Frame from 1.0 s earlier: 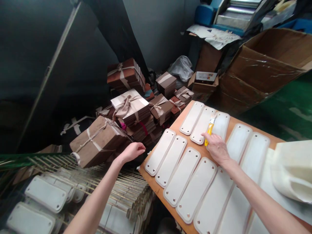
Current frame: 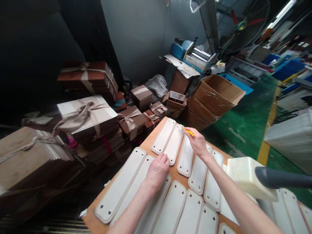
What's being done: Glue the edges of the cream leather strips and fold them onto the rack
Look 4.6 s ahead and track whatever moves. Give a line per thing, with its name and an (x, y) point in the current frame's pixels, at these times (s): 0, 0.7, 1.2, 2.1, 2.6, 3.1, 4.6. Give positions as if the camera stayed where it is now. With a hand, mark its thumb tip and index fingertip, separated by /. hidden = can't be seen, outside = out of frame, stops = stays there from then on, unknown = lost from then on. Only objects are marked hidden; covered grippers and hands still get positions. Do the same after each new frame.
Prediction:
yellow-handled glue brush: (188, 131) (184, 153) (185, 134) (182, 158) (198, 145) (201, 156) (168, 140)
left hand: (167, 165)/(168, 164) (164, 163)/(167, 165) (164, 163)/(167, 166) (164, 163)/(166, 166) (181, 175)/(180, 175) (182, 174)/(180, 175) (155, 152)/(156, 155)
right hand: (186, 132)/(184, 129) (184, 150)/(180, 151) (182, 133)/(180, 133) (186, 155)/(181, 154) (196, 147)/(193, 145) (201, 160)/(197, 157) (170, 136)/(169, 138)

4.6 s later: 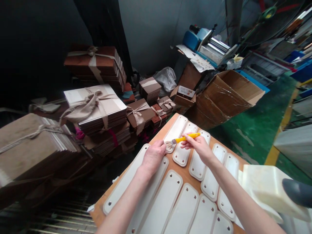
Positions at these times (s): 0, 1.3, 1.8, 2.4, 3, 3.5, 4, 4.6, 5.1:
yellow-handled glue brush: (182, 139) (195, 132) (162, 169) (131, 231) outside (153, 164) outside (144, 196) (135, 206)
right hand: (186, 134)/(182, 137) (193, 131)/(191, 130) (159, 170)/(154, 162) outside/(123, 230) outside (152, 168)/(150, 163) (121, 233)/(118, 232) (146, 194)/(145, 193) (131, 214)/(127, 208)

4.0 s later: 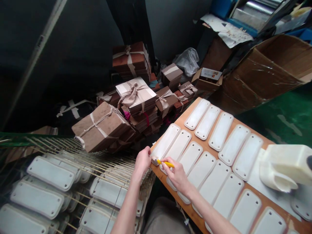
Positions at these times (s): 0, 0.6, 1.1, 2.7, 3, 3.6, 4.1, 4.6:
yellow-handled glue brush: (164, 163) (174, 149) (169, 153) (304, 191) outside outside outside outside
right hand: (164, 162)/(161, 162) (176, 147)/(174, 148) (168, 155)/(165, 154) (302, 191)/(291, 184) (311, 206)/(296, 194) outside outside outside

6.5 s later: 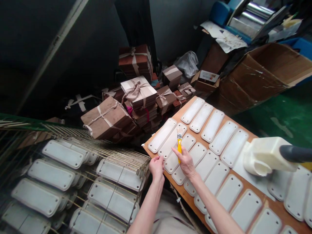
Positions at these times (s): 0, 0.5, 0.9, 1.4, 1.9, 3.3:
yellow-handled glue brush: (179, 144) (178, 143) (184, 139) (184, 135) (175, 161) (171, 163)
right hand: (179, 155)/(172, 148) (179, 153)/(172, 146) (183, 146)/(180, 137) (183, 139)/(180, 133) (175, 165)/(170, 159) (173, 163)/(169, 161)

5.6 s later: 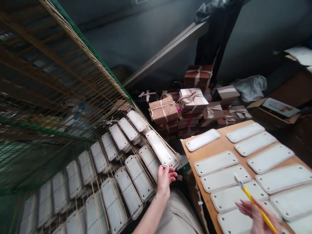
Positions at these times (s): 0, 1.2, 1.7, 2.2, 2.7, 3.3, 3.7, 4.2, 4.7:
yellow-handled glue brush: (253, 201) (228, 167) (238, 161) (218, 171) (231, 173) (229, 189) (257, 182) (242, 185) (230, 192)
left hand: (170, 164)/(169, 167) (198, 165)/(195, 164) (199, 164)/(195, 164) (199, 163)/(195, 163) (197, 159)/(193, 160) (205, 177)/(201, 178) (206, 178)/(201, 179) stops
right hand: (251, 206)/(252, 198) (226, 170)/(222, 165) (235, 162)/(230, 158) (218, 172)/(213, 169) (232, 176)/(226, 172) (227, 192)/(222, 186) (251, 183)/(246, 178) (247, 188)/(238, 184) (237, 197)/(228, 191)

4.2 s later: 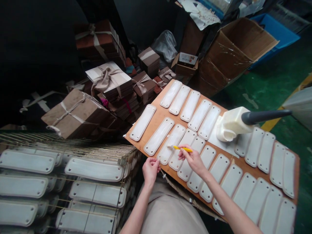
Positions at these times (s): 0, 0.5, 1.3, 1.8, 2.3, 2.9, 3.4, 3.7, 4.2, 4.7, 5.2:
yellow-handled glue brush: (180, 148) (175, 163) (187, 171) (202, 142) (188, 167) (215, 153) (200, 179) (204, 171) (203, 163) (212, 163) (244, 154)
left hand: (160, 158)/(157, 162) (160, 158)/(157, 162) (174, 167)/(172, 171) (175, 167)/(172, 171) (174, 167)/(172, 171) (177, 172)/(173, 175) (183, 175)/(179, 180) stops
right hand: (183, 150)/(178, 149) (179, 163)/(174, 162) (188, 174)/(182, 170) (201, 145)/(197, 142) (189, 169)/(184, 167) (213, 156)/(209, 151) (200, 183)/(195, 178) (207, 172)/(200, 171) (203, 169)/(198, 164) (214, 168)/(209, 164) (244, 156)/(238, 151)

